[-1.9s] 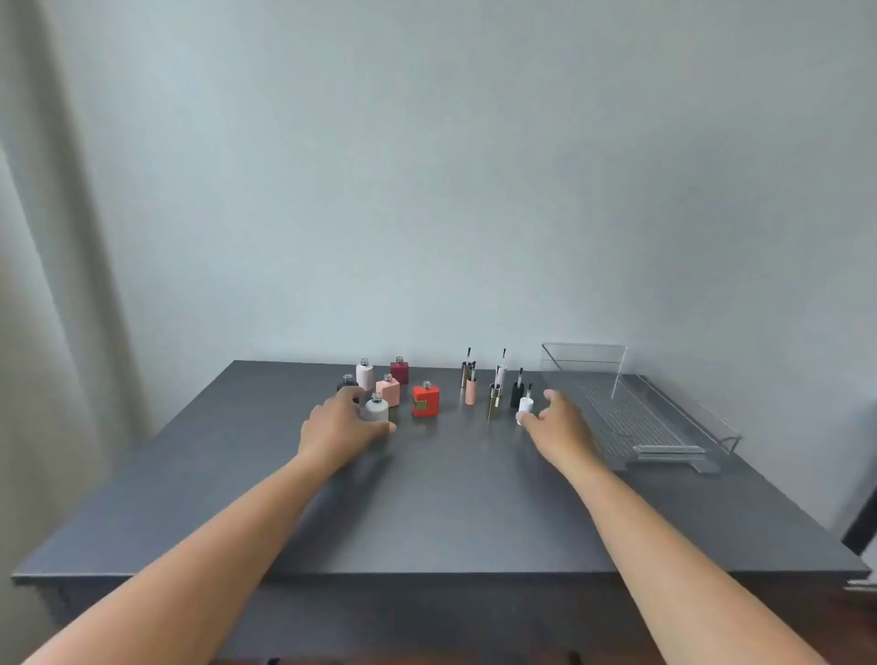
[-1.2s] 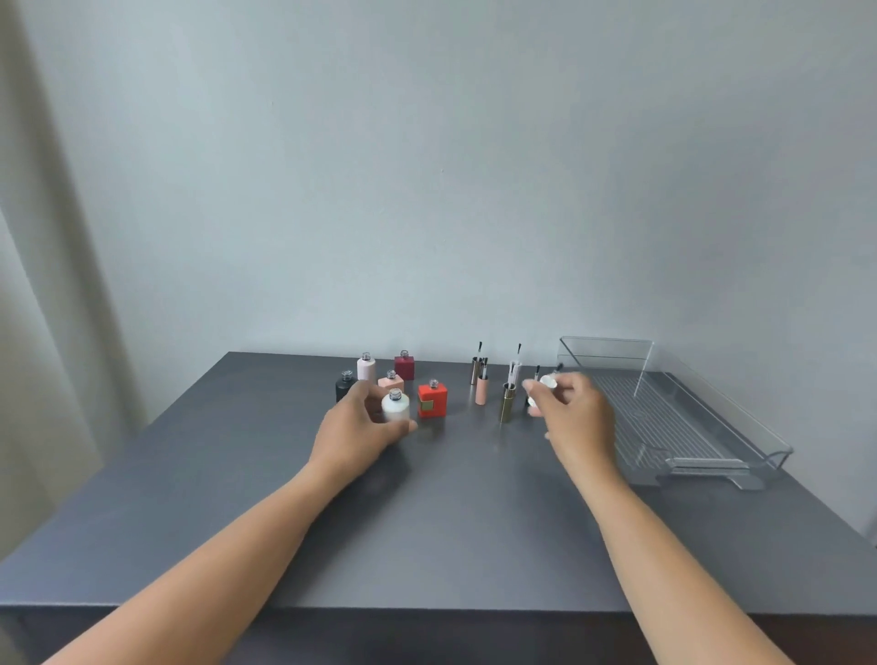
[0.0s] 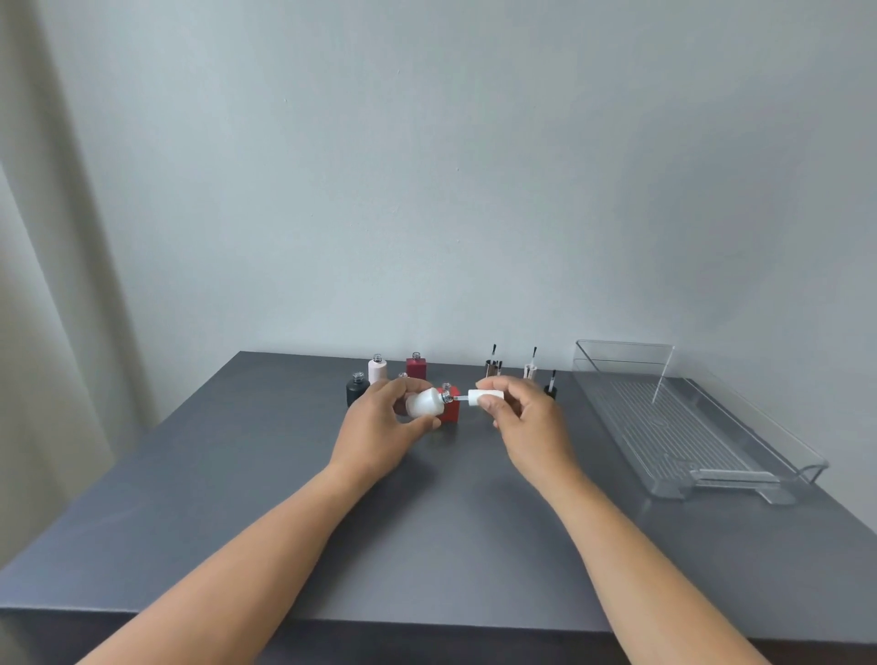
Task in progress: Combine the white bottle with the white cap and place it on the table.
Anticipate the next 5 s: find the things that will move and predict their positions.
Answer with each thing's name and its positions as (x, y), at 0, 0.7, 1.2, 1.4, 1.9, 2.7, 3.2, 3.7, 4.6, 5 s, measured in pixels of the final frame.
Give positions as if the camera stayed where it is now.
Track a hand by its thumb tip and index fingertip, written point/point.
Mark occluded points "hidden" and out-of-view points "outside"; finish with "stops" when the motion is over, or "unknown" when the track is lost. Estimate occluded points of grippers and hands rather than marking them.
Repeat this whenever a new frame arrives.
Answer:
white nail polish bottle: (425, 403) (437, 408) (440, 406) (439, 407) (441, 409) (438, 407) (438, 406) (440, 410) (443, 425) (445, 428)
white brush cap: (485, 398) (472, 404) (473, 406) (474, 406) (476, 410) (473, 404) (475, 405) (475, 409) (478, 422) (480, 427)
left hand: (437, 422)/(435, 392) (442, 429)/(443, 397) (446, 425)/(450, 389) (444, 426)/(447, 390) (445, 428)/(448, 392) (444, 427)/(447, 392) (445, 426)/(449, 390) (445, 429)/(448, 392) (447, 441)/(444, 410) (449, 439)/(444, 410)
right hand: (483, 396)/(474, 387) (481, 398)/(474, 391) (485, 381)/(486, 430) (481, 381)/(482, 433) (484, 380)/(484, 431) (471, 406)/(476, 387) (472, 408)/(472, 395) (474, 409)/(469, 406) (474, 422)/(477, 430) (474, 423)/(476, 435)

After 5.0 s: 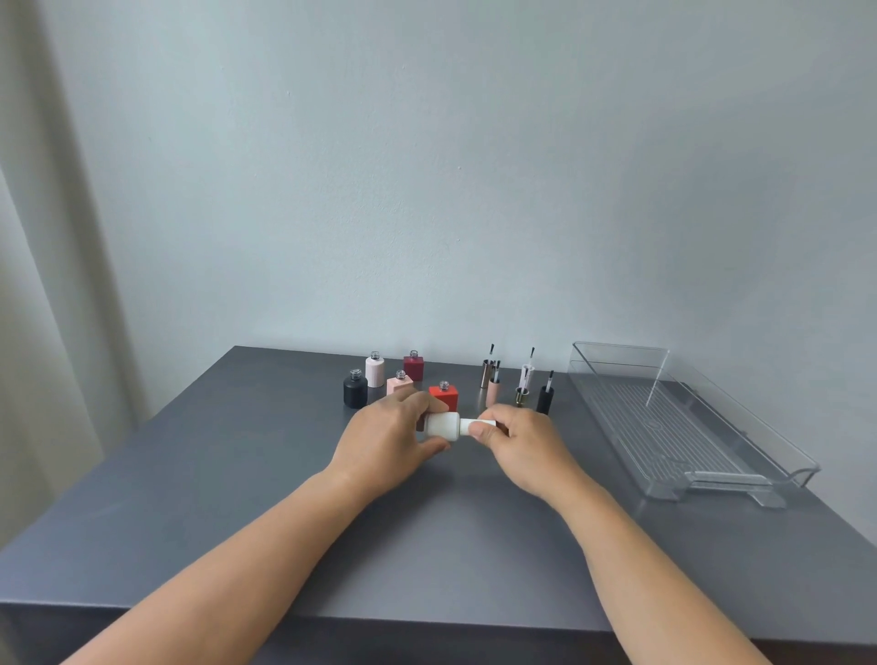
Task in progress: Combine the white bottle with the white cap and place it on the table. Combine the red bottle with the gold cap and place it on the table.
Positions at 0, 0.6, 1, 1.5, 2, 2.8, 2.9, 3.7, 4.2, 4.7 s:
white nail polish bottle: (443, 426) (435, 423) (452, 448) (455, 455) stops
white brush cap: (477, 426) (450, 394) (453, 416) (458, 424) stops
bright red square bottle: (443, 398) (443, 398) (443, 398) (443, 398) (443, 398) (458, 388) (448, 374) (431, 375) (430, 382) (432, 386)
gold brush cap: (521, 398) (521, 398) (521, 398) (522, 405) (522, 402) (528, 368) (514, 360) (486, 373) (482, 378) (465, 391)
left hand: (447, 438)/(442, 408) (442, 437)/(435, 426) (462, 455)/(453, 441) (463, 463)/(450, 454) (419, 393)/(425, 385) (438, 397)/(424, 390) (432, 393)/(418, 382) (433, 392)/(429, 377) (436, 400)/(437, 375) (437, 406)/(438, 381)
right hand: (472, 422)/(474, 435) (556, 373)/(544, 383) (504, 412)/(520, 398) (512, 407)/(515, 414) (514, 399)/(516, 405) (523, 374)/(511, 378) (513, 370)/(499, 365) (494, 369)/(485, 375) (483, 381)/(482, 367) (474, 388)/(474, 388)

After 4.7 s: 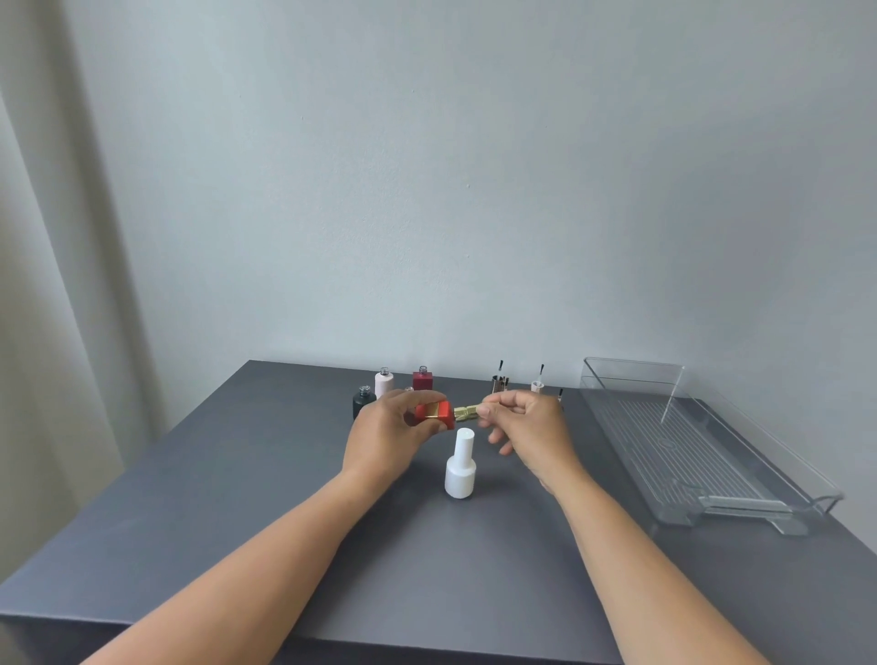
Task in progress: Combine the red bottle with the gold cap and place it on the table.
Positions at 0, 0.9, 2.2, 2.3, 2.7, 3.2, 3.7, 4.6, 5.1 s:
bright red square bottle: (434, 413) (437, 411) (434, 409) (433, 409) (433, 409) (435, 410) (443, 413) (440, 425) (421, 457)
gold brush cap: (471, 413) (477, 411) (474, 409) (473, 410) (471, 409) (472, 407) (477, 402) (465, 400) (425, 419)
left hand: (445, 424)/(446, 399) (449, 425)/(452, 399) (444, 423)/(447, 397) (444, 422)/(447, 396) (444, 422)/(447, 395) (444, 421)/(446, 395) (455, 424)/(455, 400) (444, 437)/(446, 418) (423, 462)/(417, 443)
right hand: (482, 406)/(482, 406) (488, 388)/(499, 435) (493, 382)/(488, 418) (493, 378)/(483, 410) (487, 391)/(482, 412) (487, 403)/(481, 401) (491, 388)/(477, 389) (536, 365)/(527, 376) (498, 413)/(518, 399)

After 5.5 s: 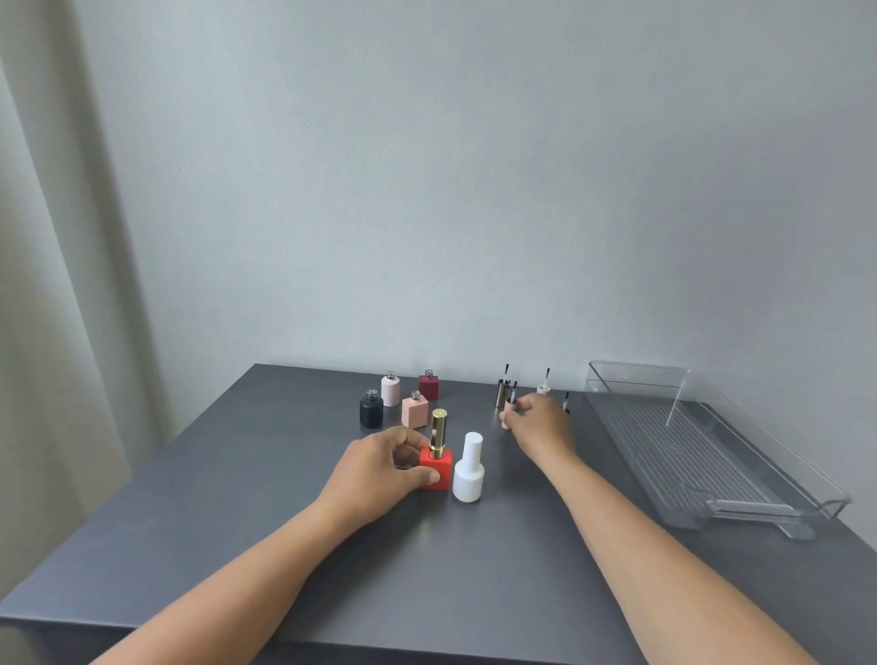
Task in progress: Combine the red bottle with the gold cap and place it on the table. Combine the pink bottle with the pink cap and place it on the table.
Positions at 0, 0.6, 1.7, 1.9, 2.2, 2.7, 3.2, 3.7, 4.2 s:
pink square bottle: (414, 411) (414, 411) (409, 386) (407, 396) (407, 416) (414, 423) (416, 423) (426, 433) (432, 441)
pink brush cap: (508, 414) (517, 427) (533, 402) (530, 391) (505, 409) (497, 421) (497, 417) (475, 428) (482, 433)
left hand: (435, 476)/(430, 453) (400, 420)/(393, 396) (421, 374)/(410, 370) (420, 390)/(410, 383) (428, 417)/(418, 399) (431, 430)/(426, 408) (436, 428)/(429, 408) (444, 441)/(439, 413) (452, 453)/(448, 423)
right hand: (507, 411)/(504, 419) (514, 423)/(517, 427) (525, 394)/(527, 388) (537, 390)/(530, 386) (516, 402)/(506, 397) (502, 412)/(492, 406) (504, 410)/(493, 401) (481, 425)/(479, 412) (491, 421)/(480, 417)

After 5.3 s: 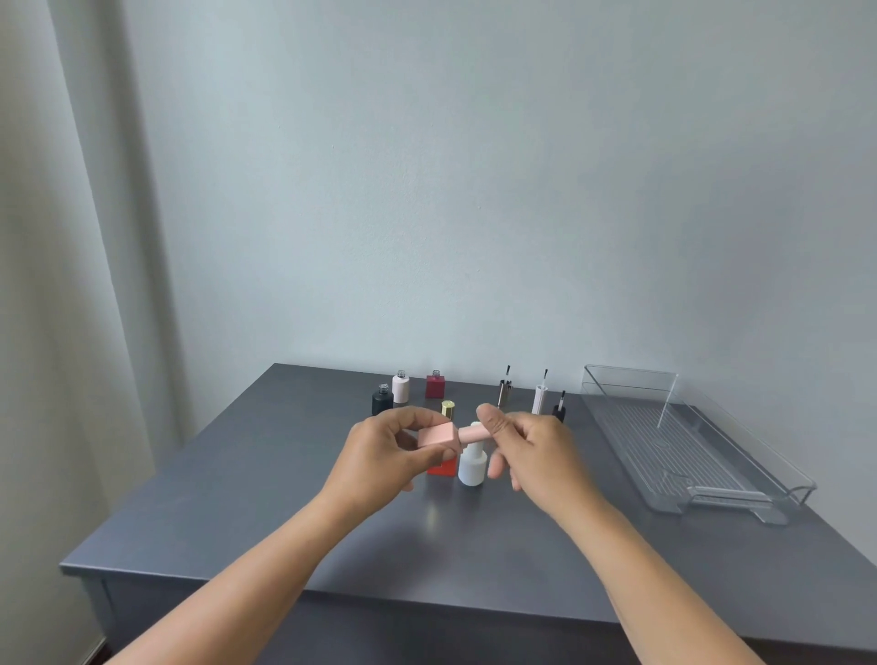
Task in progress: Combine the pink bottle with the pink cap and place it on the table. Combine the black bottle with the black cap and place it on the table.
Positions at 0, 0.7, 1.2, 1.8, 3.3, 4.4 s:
pink square bottle: (437, 439) (433, 442) (440, 455) (440, 460) (448, 490) (448, 490)
pink brush cap: (476, 433) (473, 435) (474, 444) (477, 450) (452, 457) (452, 457)
left hand: (451, 448)/(450, 425) (450, 451)/(444, 428) (453, 462)/(451, 447) (457, 473)/(446, 459) (393, 412)/(377, 410) (399, 407)/(393, 392)
right hand: (483, 405)/(471, 432) (470, 436)/(470, 410) (475, 439)/(471, 426) (480, 439)/(471, 442) (548, 423)/(551, 432) (546, 413)/(552, 399)

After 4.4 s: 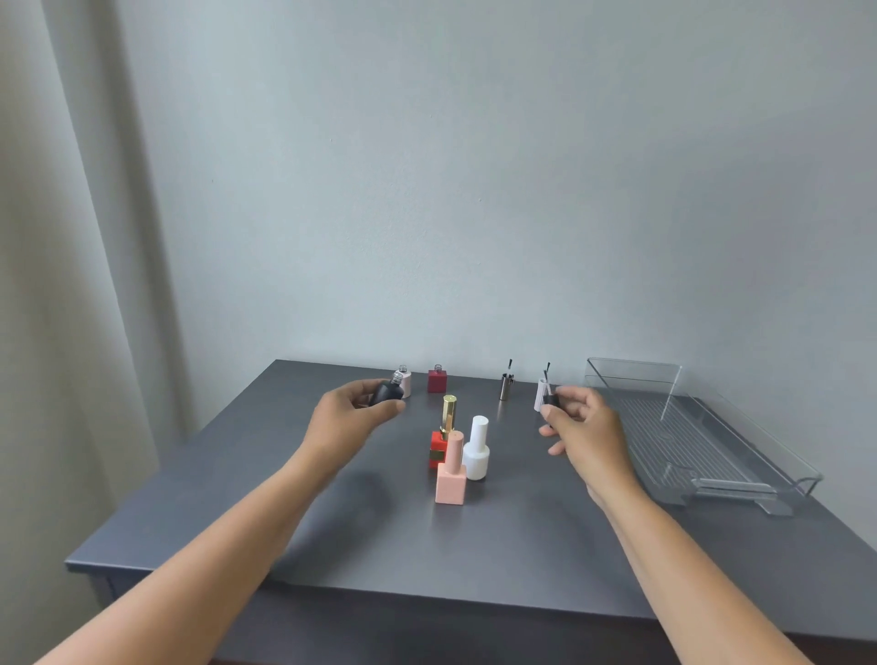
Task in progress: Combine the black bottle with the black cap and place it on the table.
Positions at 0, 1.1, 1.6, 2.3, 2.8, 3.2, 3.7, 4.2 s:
black nail polish bottle: (386, 394) (430, 402) (444, 409) (448, 407) stops
black brush cap: (551, 403) (497, 392) (485, 399) stops
left hand: (400, 402)/(394, 387) (442, 423)/(438, 393) (457, 429)/(454, 394) (458, 426)/(454, 393) (457, 425)/(453, 391) (456, 426)/(452, 392) (461, 429)/(457, 395) (464, 426)/(458, 392)
right hand: (548, 407)/(554, 392) (502, 389)/(489, 377) (496, 405)/(484, 386) (496, 384)/(489, 396) (486, 403)/(488, 373) (489, 371)/(495, 411) stops

